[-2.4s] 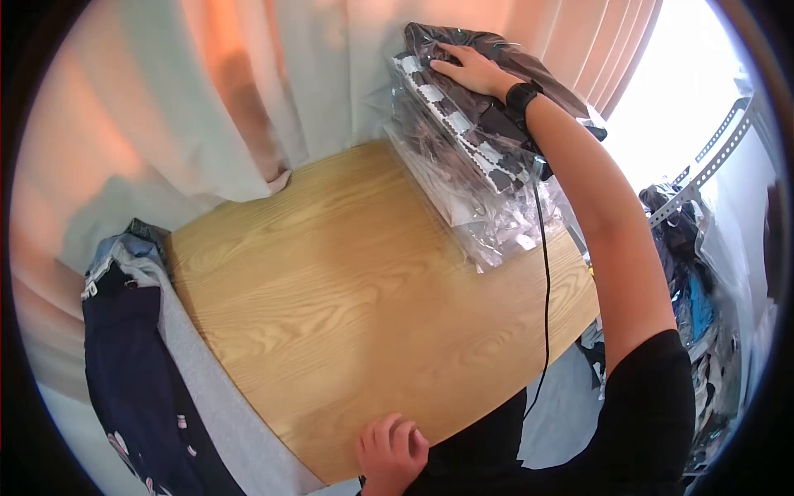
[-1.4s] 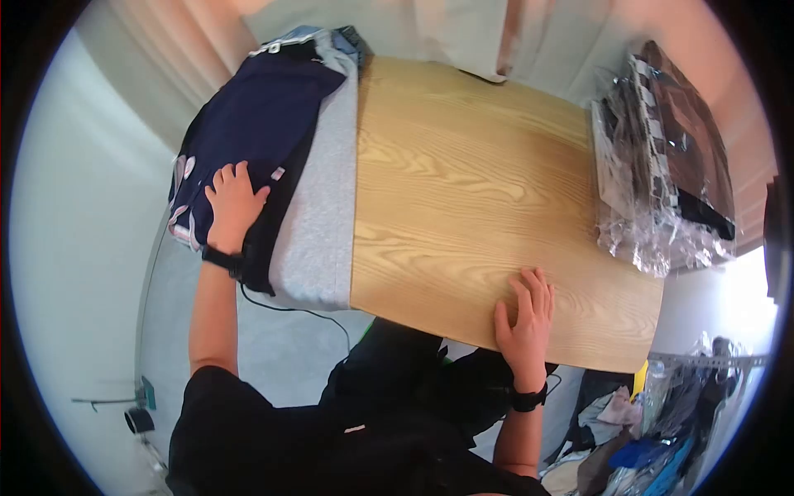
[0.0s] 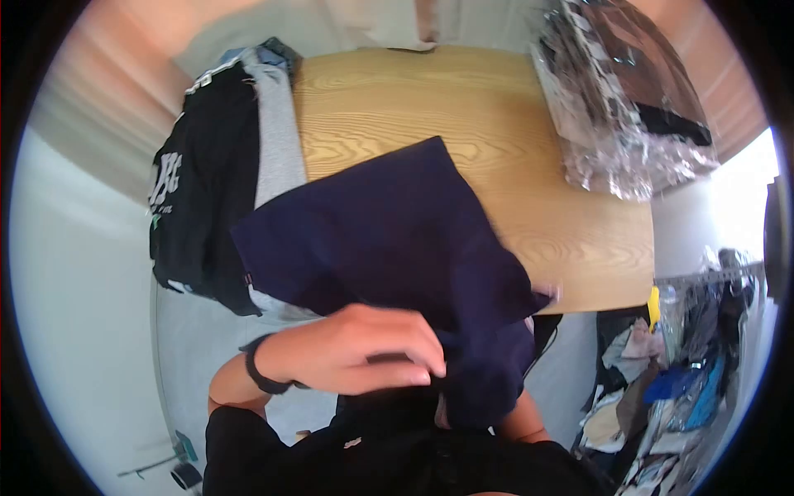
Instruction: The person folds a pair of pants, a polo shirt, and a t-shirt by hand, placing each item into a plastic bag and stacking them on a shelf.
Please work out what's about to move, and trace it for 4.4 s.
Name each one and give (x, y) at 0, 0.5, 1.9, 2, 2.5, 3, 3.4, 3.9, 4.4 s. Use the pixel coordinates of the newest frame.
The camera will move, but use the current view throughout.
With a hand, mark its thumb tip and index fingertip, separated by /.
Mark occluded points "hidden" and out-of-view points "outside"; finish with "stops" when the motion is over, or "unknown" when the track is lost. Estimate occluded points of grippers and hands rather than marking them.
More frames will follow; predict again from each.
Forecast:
navy polo shirt: (397, 254) (440, 279) (411, 201) (411, 203) (410, 224) (405, 225) (402, 231) (415, 282) (421, 227)
left hand: (423, 367)/(433, 355) (435, 193)/(431, 153) (260, 256)/(263, 233) (250, 252)/(255, 237) (223, 280)/(230, 272) (234, 295)/(238, 285) (237, 295)/(240, 283) (206, 297)/(199, 292) (282, 156)/(288, 154)
right hand: (430, 353)/(449, 301) (518, 337)/(527, 287) (462, 340)/(467, 312) (451, 336)/(459, 302) (492, 369)/(499, 338) (454, 340)/(469, 317) (450, 336)/(458, 316) (537, 415)/(579, 369) (531, 169)/(540, 162)

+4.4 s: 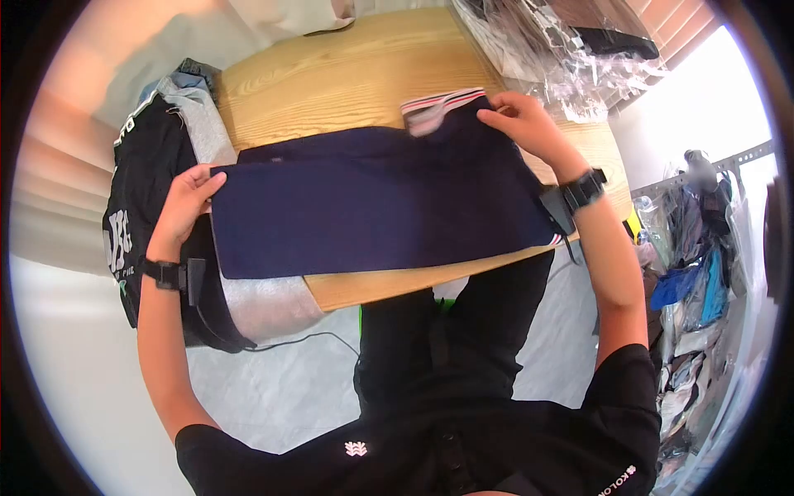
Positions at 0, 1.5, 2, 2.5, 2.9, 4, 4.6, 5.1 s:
navy polo shirt: (391, 205) (405, 188) (405, 187) (404, 184) (367, 187) (438, 184) (433, 191) (442, 168)
left hand: (226, 177)/(231, 173) (240, 232)/(227, 246) (235, 240)/(237, 244) (239, 219)/(252, 200) (174, 200)/(192, 173) (469, 241)/(486, 178) (423, 145)/(421, 112) (411, 108)/(398, 105)
right hand: (486, 117)/(492, 107) (523, 342)/(568, 350) (503, 370)/(551, 377) (509, 391)/(563, 395) (581, 367)/(622, 363) (577, 368)/(622, 350) (561, 333)/(610, 313) (517, 208)/(531, 184)

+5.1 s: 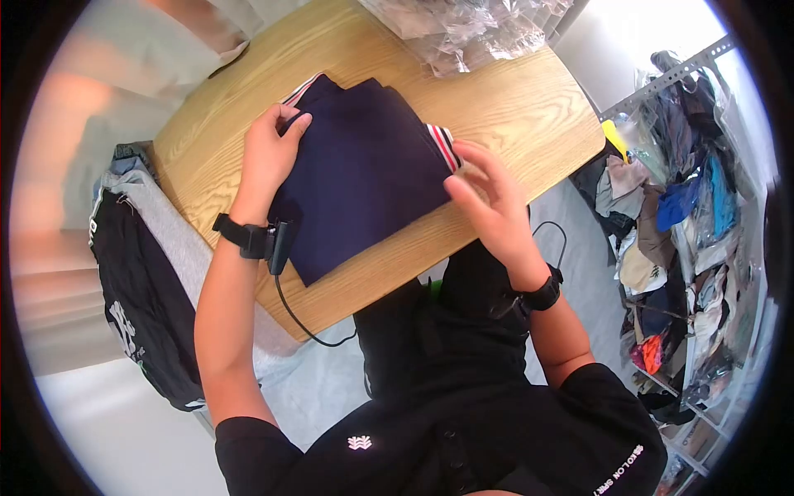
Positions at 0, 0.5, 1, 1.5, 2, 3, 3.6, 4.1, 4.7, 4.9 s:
navy polo shirt: (357, 171) (357, 162) (324, 144) (329, 147) (341, 193) (333, 195) stops
left hand: (312, 117)/(301, 119) (332, 155)/(308, 117) (371, 189)/(357, 134) (231, 157)/(251, 132) (280, 193)/(291, 183) (301, 204)/(294, 184) (297, 198)/(290, 180) (260, 265)/(271, 175) (334, 273)/(303, 224) (316, 244)/(295, 189)
right hand: (448, 189)/(460, 155) (451, 178)/(484, 141) (411, 158)/(397, 143) (423, 185)/(375, 180) (411, 169)/(441, 130) (360, 284)/(337, 230) (384, 228)/(363, 183) (355, 235)/(329, 176) (377, 265)/(364, 205) (377, 263)/(361, 217)

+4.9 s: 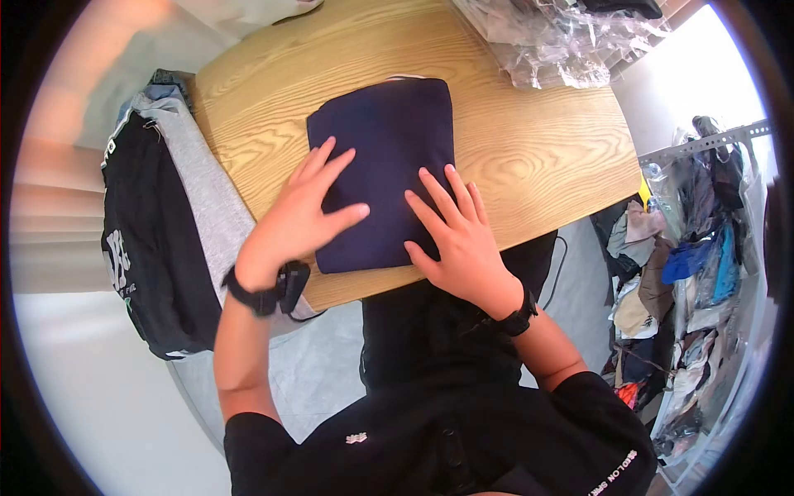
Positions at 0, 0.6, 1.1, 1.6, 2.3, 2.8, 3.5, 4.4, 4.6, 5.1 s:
navy polo shirt: (382, 174) (399, 148) stops
clear plastic bag: hidden hidden hidden hidden hidden (759, 235) (756, 246) (340, 214) (329, 224) (406, 201)
left hand: (363, 213)/(353, 152) (392, 268)/(364, 207) (392, 249)/(363, 203) (396, 240)/(363, 196) (408, 240)/(365, 197) (408, 239)/(366, 198) (389, 244)/(363, 200) (354, 294)/(330, 240) (336, 308)/(323, 247) (318, 187)/(319, 178)
right hand: (420, 246)/(417, 197) (590, 491)/(640, 413) (657, 439)/(662, 456) (693, 182)/(705, 169) (764, 193)/(769, 189) (765, 196)/(768, 199) (725, 300)/(730, 297) (325, 325)/(305, 317) (346, 347)/(306, 336) (509, 205)/(512, 191)

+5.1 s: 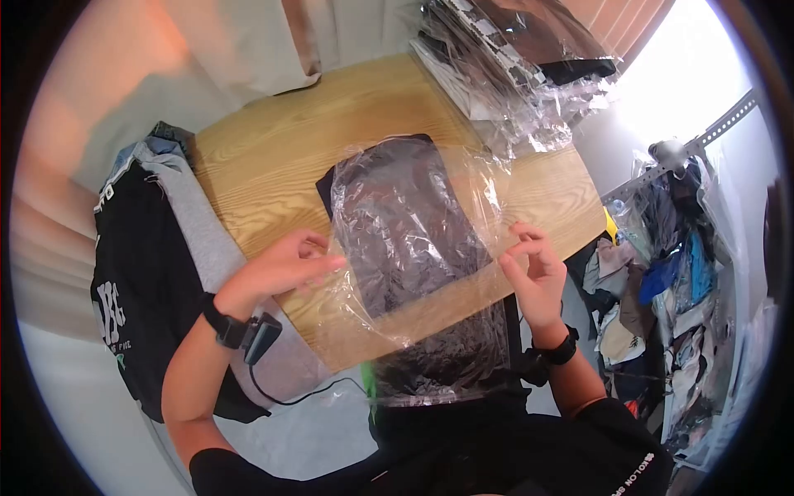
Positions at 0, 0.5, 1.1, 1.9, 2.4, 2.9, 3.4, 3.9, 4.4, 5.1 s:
navy polo shirt: (403, 223) (396, 223) (408, 232) (407, 225) (406, 224) (398, 222) (407, 227) (417, 192) (446, 190) (499, 235)
clear plastic bag: (419, 267) (325, 172) (329, 209) (314, 212) (304, 210) (292, 209) (292, 212) (291, 202) (267, 180) (281, 189)
left hand: (339, 257)/(333, 248) (252, 170)/(257, 173) (375, 327)/(383, 263) (367, 301)/(380, 242) (362, 297)/(375, 236) (338, 282)/(355, 228) (329, 277)/(349, 224) (345, 270)/(349, 224) (297, 239)/(299, 196) (286, 224)/(290, 207)
right hand: (504, 261)/(506, 249) (455, 235)/(471, 189) (452, 239)/(456, 203) (470, 209)/(433, 208) (448, 217)/(419, 211) (406, 223)/(392, 215) (380, 215)/(364, 201) (399, 208)/(395, 182) (434, 233)/(435, 209) (481, 277)/(478, 263)

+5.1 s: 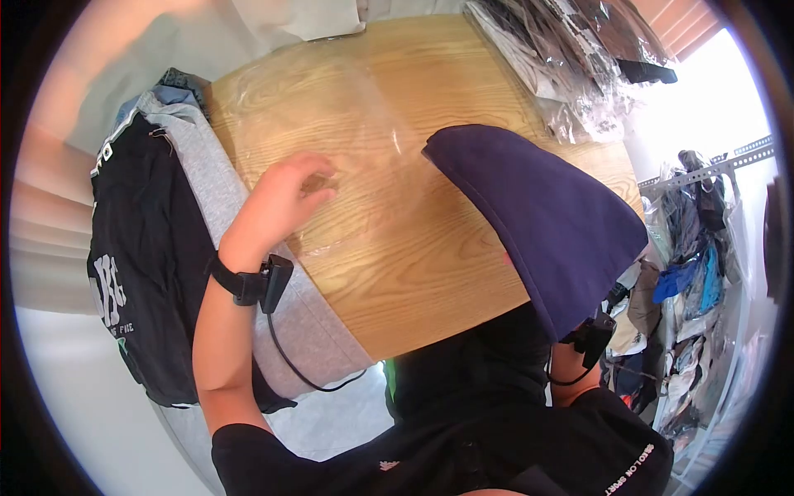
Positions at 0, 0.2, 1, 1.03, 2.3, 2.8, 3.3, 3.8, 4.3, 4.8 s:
navy polo shirt: (552, 221) (556, 223) (464, 251) (464, 248) (380, 177) (415, 113) (431, 102) (464, 104) (433, 118) (479, 94)
clear plastic bag: (325, 146) (322, 145) (329, 137) (328, 137) (367, 188) (412, 126) (419, 123) (453, 139) (422, 159) (472, 138)
left hand: (329, 189)/(335, 169) (326, 181)/(328, 166) (346, 207)/(385, 162) (345, 208)/(387, 164) (406, 301)/(458, 288) (433, 292)/(462, 262) (351, 190)/(415, 181) (368, 188)/(467, 231) (414, 241)/(412, 208) (457, 355)/(476, 245)
right hand: (531, 262)/(531, 247) (526, 263)/(524, 249) (482, 253)/(474, 241) (480, 253)/(472, 242) (419, 264)/(410, 260) (449, 208)/(441, 194) (447, 148)/(444, 127) (479, 110)/(473, 93) (472, 123)/(466, 112) (542, 84)/(527, 77)

